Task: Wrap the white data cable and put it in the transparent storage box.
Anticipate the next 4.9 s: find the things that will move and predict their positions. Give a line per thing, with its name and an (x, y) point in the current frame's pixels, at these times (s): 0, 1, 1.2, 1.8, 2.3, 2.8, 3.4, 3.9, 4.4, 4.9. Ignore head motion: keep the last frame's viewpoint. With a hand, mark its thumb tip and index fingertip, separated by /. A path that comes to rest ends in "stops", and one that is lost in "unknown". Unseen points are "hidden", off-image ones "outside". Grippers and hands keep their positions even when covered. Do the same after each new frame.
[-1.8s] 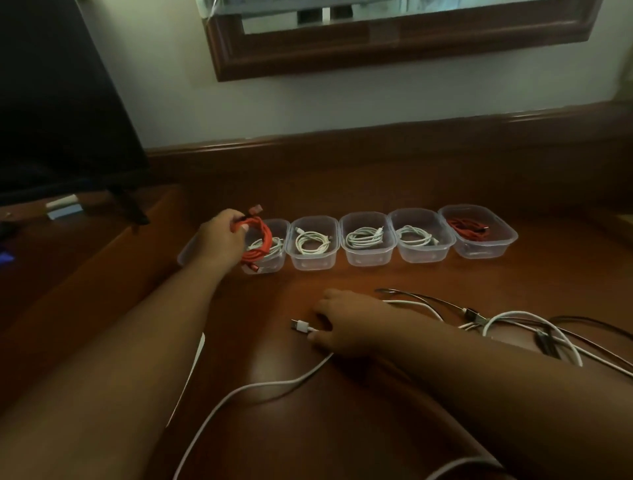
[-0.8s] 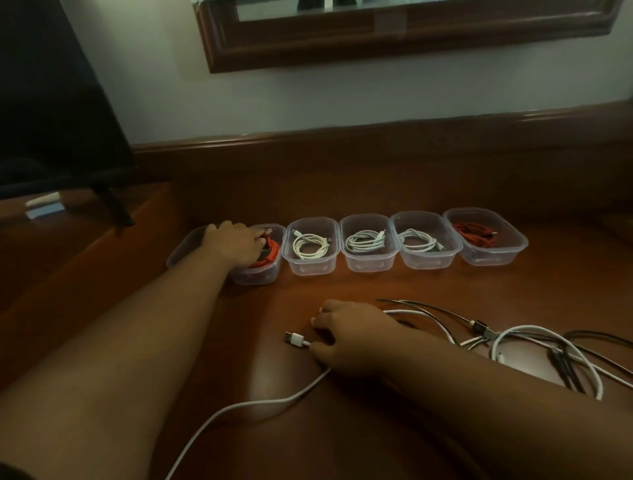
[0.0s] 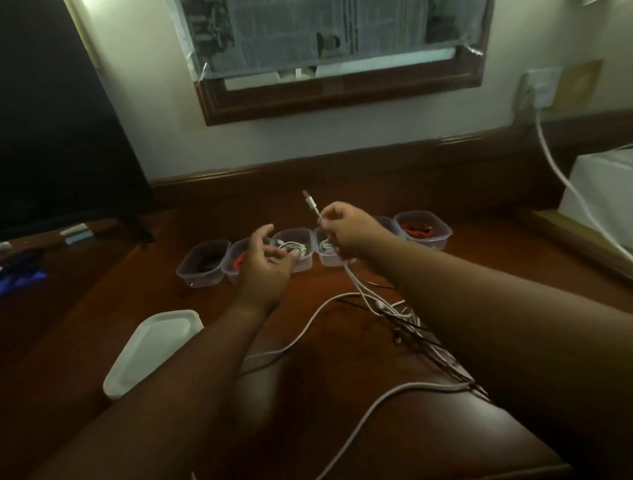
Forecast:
thick white data cable: (356, 282) (356, 401) (349, 377) (404, 211) (401, 183) (486, 130) (351, 212) (393, 160) (410, 108) (382, 137)
thin white data cable: (309, 322) (340, 346) (350, 374) (350, 374) (350, 374) (350, 374) (350, 374) (350, 374) (350, 374) (320, 257)
left hand: (295, 250)/(276, 224) (319, 294)/(314, 287) (291, 286)/(307, 282) (358, 217)/(367, 243) (354, 122)/(377, 141) (329, 304)/(330, 314) (368, 186)/(358, 178) (340, 236)/(347, 226) (343, 215)/(343, 237) (349, 219)/(354, 231)
right hand: (323, 221)/(317, 224) (410, 375)/(406, 352) (408, 341)/(399, 331) (409, 219)/(408, 229) (320, 286)/(310, 294) (423, 142)/(406, 189) (311, 268)/(324, 220) (355, 186)/(340, 202) (390, 139)/(388, 159) (371, 159)/(368, 183)

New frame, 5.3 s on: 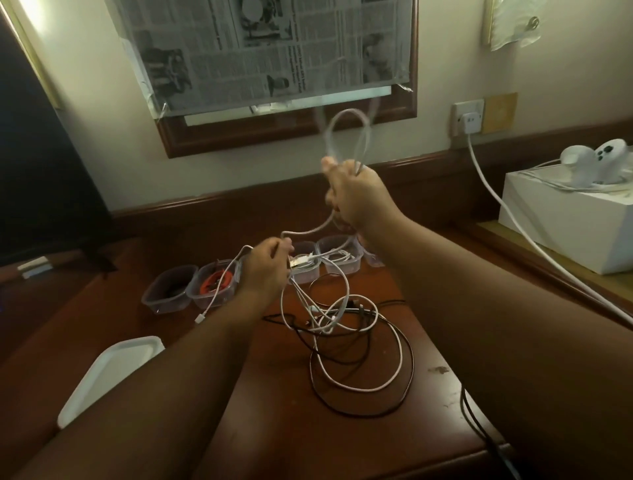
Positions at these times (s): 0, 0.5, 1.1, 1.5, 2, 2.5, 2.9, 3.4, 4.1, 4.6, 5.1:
thick white data cable: (344, 148) (330, 162) (388, 133) (381, 146) (304, 233) (257, 437) outside (293, 468) (290, 333) (322, 313) (332, 288)
thin white data cable: (237, 257) (224, 262) (271, 344) stops
left hand: (286, 237)/(294, 250) (305, 247)/(307, 256) (314, 287)/(320, 274) (291, 247)/(301, 248) (260, 209)/(276, 215) (217, 240)/(243, 223) (265, 192)/(331, 215) (279, 271)/(310, 317) (290, 327)/(284, 329) (302, 346)/(309, 339) (329, 348)/(339, 344)
right hand: (322, 159)/(331, 183) (316, 180)/(315, 200) (359, 134)/(347, 148) (349, 154)/(335, 179) (341, 284)/(356, 296) (323, 407)/(301, 350) (217, 329)/(246, 343) (280, 217)/(268, 278) (288, 315)/(313, 370) (294, 320)/(323, 341) (309, 238)/(297, 291)

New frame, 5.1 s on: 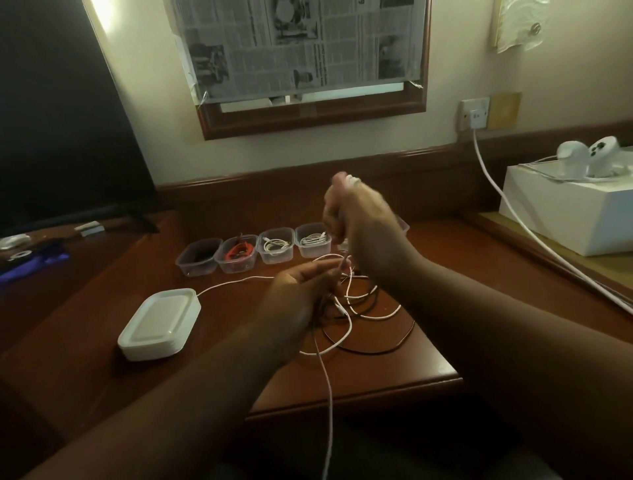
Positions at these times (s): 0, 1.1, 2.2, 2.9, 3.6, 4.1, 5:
thick white data cable: (346, 223) (321, 264) (341, 225) (307, 305) (331, 245) (321, 261) (319, 247)
left hand: (341, 271)/(348, 269) (317, 280)/(315, 277) (336, 283)/(344, 282) (329, 288)/(322, 261) (302, 256)/(321, 239) (298, 250)/(316, 251) (307, 240)/(311, 237)
right hand: (332, 180)/(321, 221) (301, 263)/(321, 290) (329, 203)/(323, 228) (292, 254)/(321, 304) (343, 212)/(363, 241) (313, 235)/(308, 256) (326, 237)/(317, 241)

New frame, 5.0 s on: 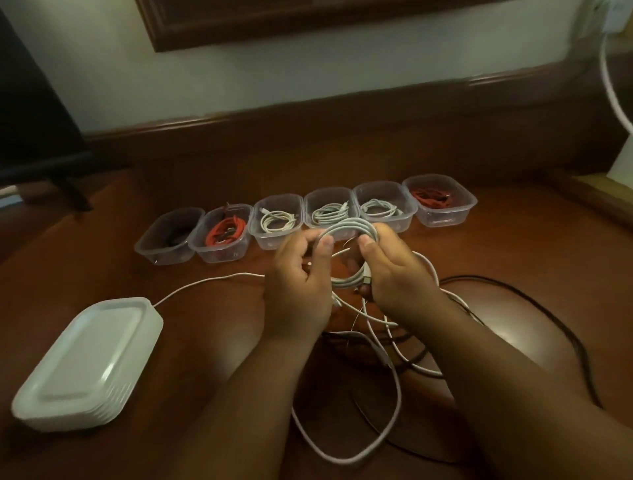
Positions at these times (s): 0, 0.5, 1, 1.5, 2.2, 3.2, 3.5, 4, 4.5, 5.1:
thick white data cable: (345, 249) (337, 266) (354, 250) (353, 245) (337, 251) (240, 254) (159, 239) (170, 225) (179, 238) (179, 244)
left hand: (324, 236)/(332, 230) (329, 252)/(340, 236) (330, 255)/(334, 259) (311, 239)/(315, 233) (320, 253)/(322, 244) (225, 243)/(225, 233) (144, 231)/(141, 228) (150, 226)/(147, 218) (165, 235)/(168, 223) (170, 225)/(176, 222)
right hand: (358, 231)/(343, 238) (348, 249)/(349, 255) (376, 241)/(372, 232) (371, 233)/(359, 249) (357, 246)/(345, 256) (260, 226)/(258, 253) (228, 297)/(235, 285) (223, 315)/(225, 282) stops

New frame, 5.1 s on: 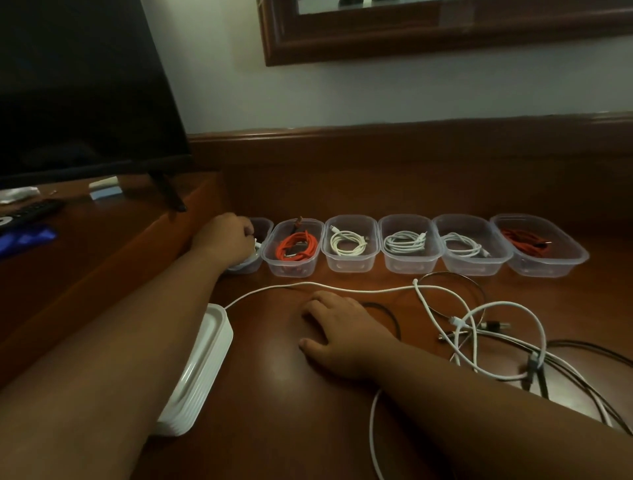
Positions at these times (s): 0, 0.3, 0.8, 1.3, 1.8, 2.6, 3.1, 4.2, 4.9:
thin white data cable: (341, 289) (341, 289) (357, 283) (434, 212) (512, 354) outside (591, 238) outside hidden
left hand: (246, 233)/(251, 230) (282, 275)/(285, 274) (261, 281)/(266, 270) (374, 223)/(376, 206) (427, 291)/(450, 294) (547, 296)/(547, 290) (523, 128)/(516, 146) (418, 345)/(450, 287) unknown
right hand: (297, 342)/(298, 304) (320, 344)/(314, 316) (381, 369)/(376, 345) (391, 281)/(374, 298) (540, 341)/(565, 357) outside (595, 281)/(579, 258) outside unknown

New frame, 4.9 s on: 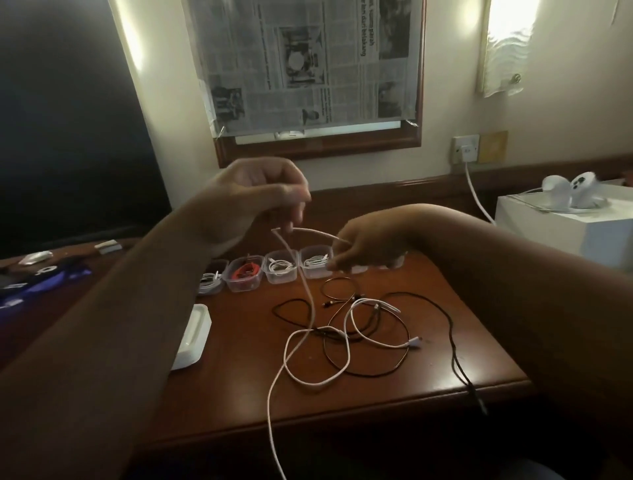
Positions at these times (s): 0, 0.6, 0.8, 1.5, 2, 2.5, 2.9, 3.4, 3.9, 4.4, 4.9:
thin white data cable: (295, 252) (315, 228) (310, 282) (314, 286) (326, 285) (346, 270) (353, 240) (340, 276) (351, 318) (315, 302) (318, 277)
left hand: (303, 195)/(308, 199) (310, 222)/(314, 243) (314, 230)/(323, 250) (320, 270)/(322, 273) (311, 271)/(309, 271) (327, 290)/(333, 292) (332, 279)/(342, 284) (338, 307)/(329, 302) (341, 293)/(339, 301) (312, 260)/(314, 288) (301, 262)/(309, 261)
right hand: (326, 262)/(345, 273) (341, 242)/(357, 259) (327, 199)/(341, 214) (319, 240)/(336, 262) (315, 269)/(338, 307) (314, 273)/(341, 303) (350, 207)/(342, 238) (321, 287)/(331, 306) (318, 284)/(338, 319) (317, 270)/(306, 280) (329, 262)/(319, 269)

